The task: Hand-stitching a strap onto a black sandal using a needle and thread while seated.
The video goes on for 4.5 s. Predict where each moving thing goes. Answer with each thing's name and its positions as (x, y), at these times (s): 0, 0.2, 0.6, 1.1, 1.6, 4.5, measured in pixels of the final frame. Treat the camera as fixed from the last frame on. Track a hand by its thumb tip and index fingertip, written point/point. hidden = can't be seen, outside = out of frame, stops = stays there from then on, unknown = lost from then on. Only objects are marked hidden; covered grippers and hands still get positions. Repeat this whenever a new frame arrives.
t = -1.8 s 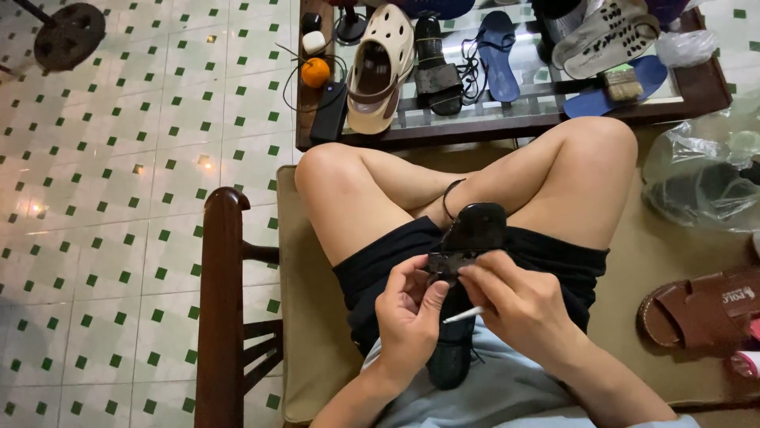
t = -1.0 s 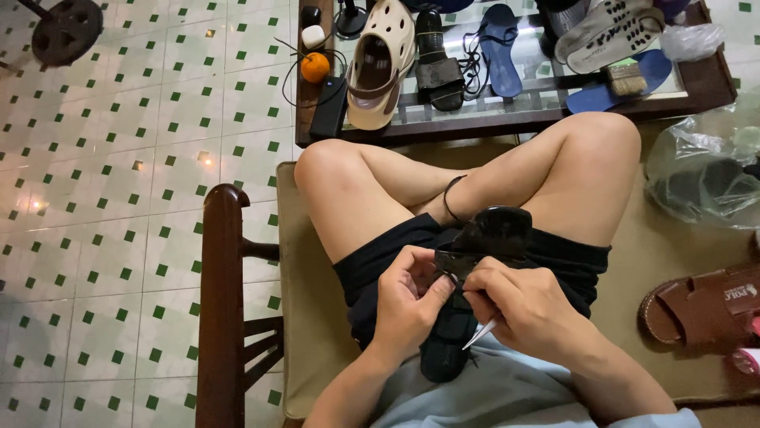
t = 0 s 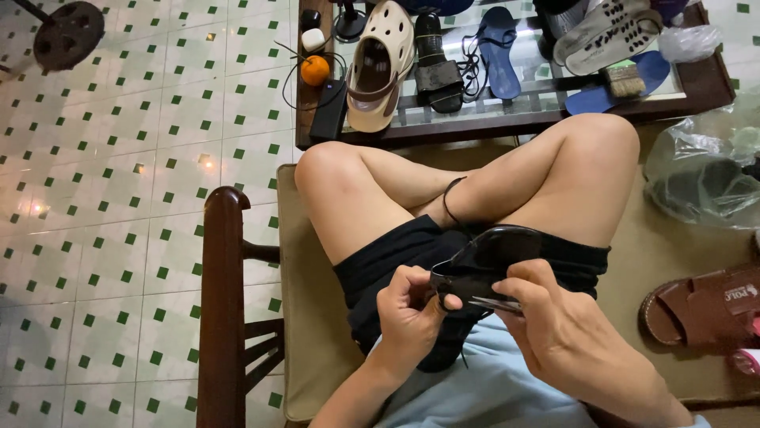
black sandal: (473, 285) (477, 278) (481, 285) (481, 286) (486, 280) (420, 212)
metal tweezers: (494, 303) (484, 300) (479, 304) (473, 307) (462, 301) hidden
thin black cord: (448, 200) (449, 203) (451, 207) (452, 205) (452, 205) (504, 161)
left hand: (457, 297)/(437, 289) (451, 298)/(436, 285) (439, 307)/(436, 291) (439, 305)/(436, 292) (439, 303)/(438, 288) (408, 201)/(401, 202)
right hand: (503, 317)/(507, 284) (541, 298)/(505, 294) (513, 308)/(504, 304) (516, 318)/(502, 319) (498, 310)/(481, 301) unknown

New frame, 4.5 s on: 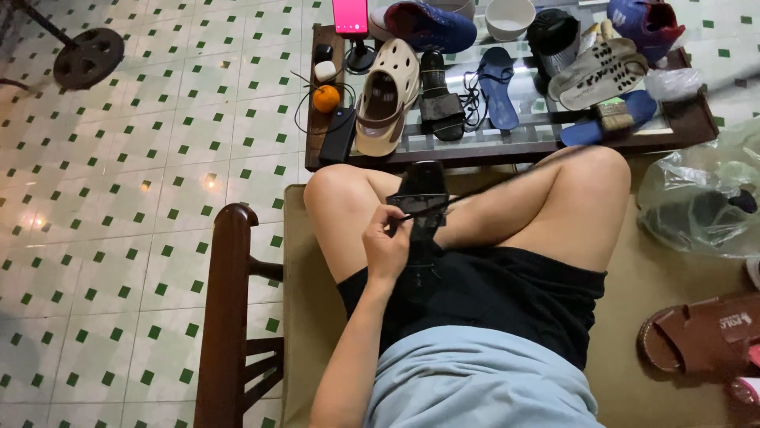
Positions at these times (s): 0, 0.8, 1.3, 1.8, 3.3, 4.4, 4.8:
black sandal: (420, 228) (379, 220) (476, 259) (492, 277) (487, 285) stops
metal tweezers: hidden hidden hidden (541, 239) (536, 261) (538, 265) (525, 277)
thin black cord: (499, 182) (434, 200) (430, 307) (455, 323) (440, 339) (448, 337) (451, 339)
left hand: (410, 218)/(403, 218) (361, 217)/(349, 243) (468, 265)/(430, 297) (414, 269)/(418, 283) (447, 284)/(436, 303) (458, 277)/(450, 290) (459, 276)/(447, 295)

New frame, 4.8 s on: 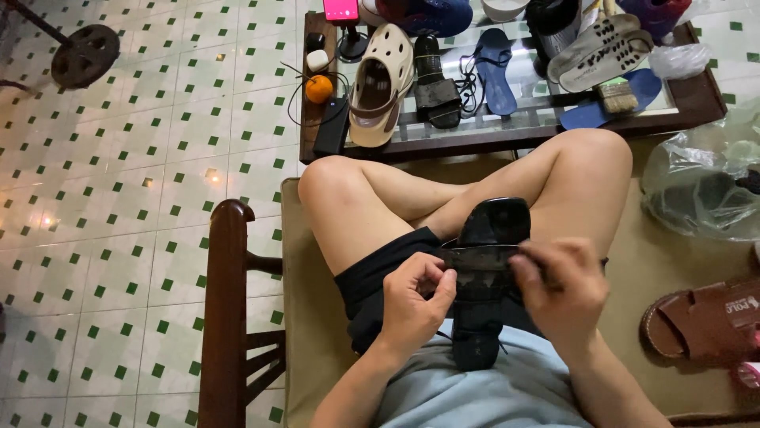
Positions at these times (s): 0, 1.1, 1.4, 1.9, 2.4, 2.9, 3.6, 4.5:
metal tweezers: (521, 270) (476, 314) (487, 314) (493, 276) (479, 263) (480, 261) (480, 261) (476, 265)
left hand: (452, 271)/(439, 291) (458, 287)/(436, 298) (462, 288)/(445, 297) (460, 280)/(449, 271) (445, 288)/(444, 292) (444, 292)/(439, 308) (433, 267)/(432, 286) (440, 279)/(449, 277)
right hand: (518, 257)/(528, 245) (485, 291)/(478, 278) (483, 293)/(481, 280) (474, 275)/(480, 275) (475, 273)/(475, 275) (472, 272)/(484, 278) (471, 275)/(476, 278) (466, 276)/(486, 283)

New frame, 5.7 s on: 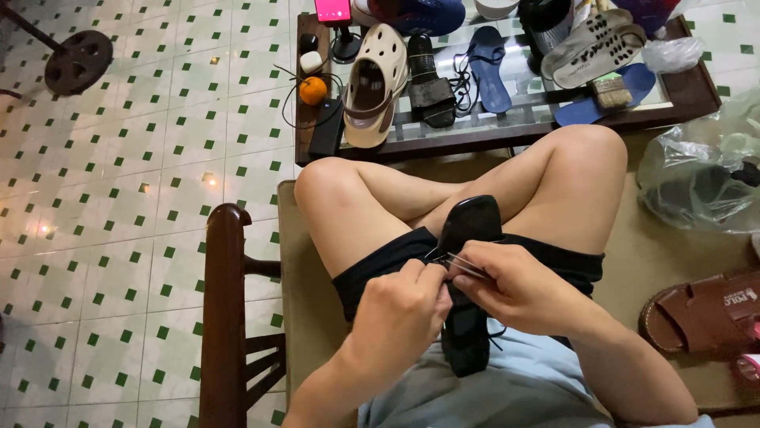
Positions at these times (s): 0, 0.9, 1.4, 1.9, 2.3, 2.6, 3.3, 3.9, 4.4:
black sandal: (465, 283) (463, 275) (462, 267) (466, 267) (459, 278) (461, 278) (457, 278) (456, 275) (454, 286)
metal tweezers: (469, 266) (489, 273) (453, 312) (467, 331) (473, 282) (463, 291) (455, 288) (449, 287) (455, 266)
left hand: (438, 286)/(434, 289) (438, 281)/(431, 276) (434, 281)/(429, 276) (429, 276)/(425, 282) (433, 280)/(418, 287) stops
right hand: (460, 278)/(475, 288) (466, 285)/(454, 265) (473, 300)/(456, 291) (457, 304)/(447, 298) (494, 295)/(496, 276) (513, 303)/(490, 300) (509, 308)/(487, 305) (494, 301)/(487, 314) (488, 281)/(477, 264)

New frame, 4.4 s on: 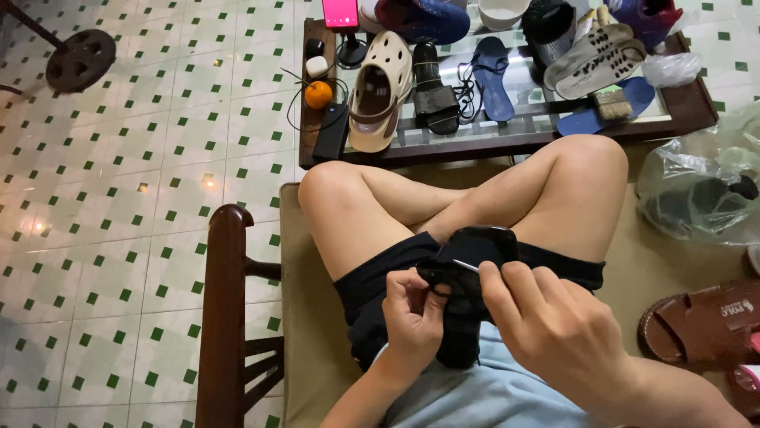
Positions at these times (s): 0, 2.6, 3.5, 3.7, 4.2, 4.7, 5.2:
black sandal: (463, 288) (381, 196) (496, 276) (493, 276) (488, 286) (493, 272) (496, 261)
metal tweezers: (468, 266) hidden (544, 236) (540, 241) (527, 240) (534, 234) (544, 227)
thin black cord: hidden (359, 216) (431, 265) (435, 273) (434, 262) hidden hidden
left hand: (440, 287)/(423, 291) (360, 197)/(356, 190) (440, 243)/(444, 248) (447, 250)/(447, 252) (424, 252)/(435, 260) (429, 279)/(439, 294) (467, 259)/(463, 284)
right hand: (501, 282)/(490, 265) (633, 162)/(625, 111) (496, 248)/(512, 274) (497, 250)/(508, 272) (490, 249)/(504, 266) (496, 240)/(511, 260) (501, 232)/(514, 252)

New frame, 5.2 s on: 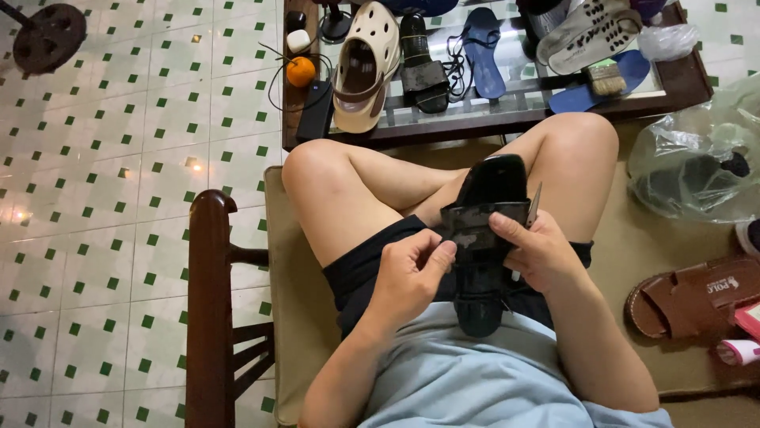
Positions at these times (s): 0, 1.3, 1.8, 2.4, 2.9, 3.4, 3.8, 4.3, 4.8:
black sandal: (483, 244) (571, 283) (547, 253) (488, 250) (482, 250) (480, 256) stops
metal tweezers: (533, 208) hidden hidden (548, 235) (536, 238) (529, 222) (541, 236) (519, 296) (504, 284)
thin black cord: hidden hidden (564, 262) (321, 338) (322, 334) (323, 334) (324, 334) (325, 334) (320, 328)
right hand: (489, 214)/(502, 234) (578, 248)/(572, 258) (581, 234)/(547, 218) (504, 240)/(503, 240) (494, 240)/(495, 245) (493, 227)/(498, 241) (501, 236)/(537, 192) (487, 255)/(480, 254) (490, 253)/(488, 252)

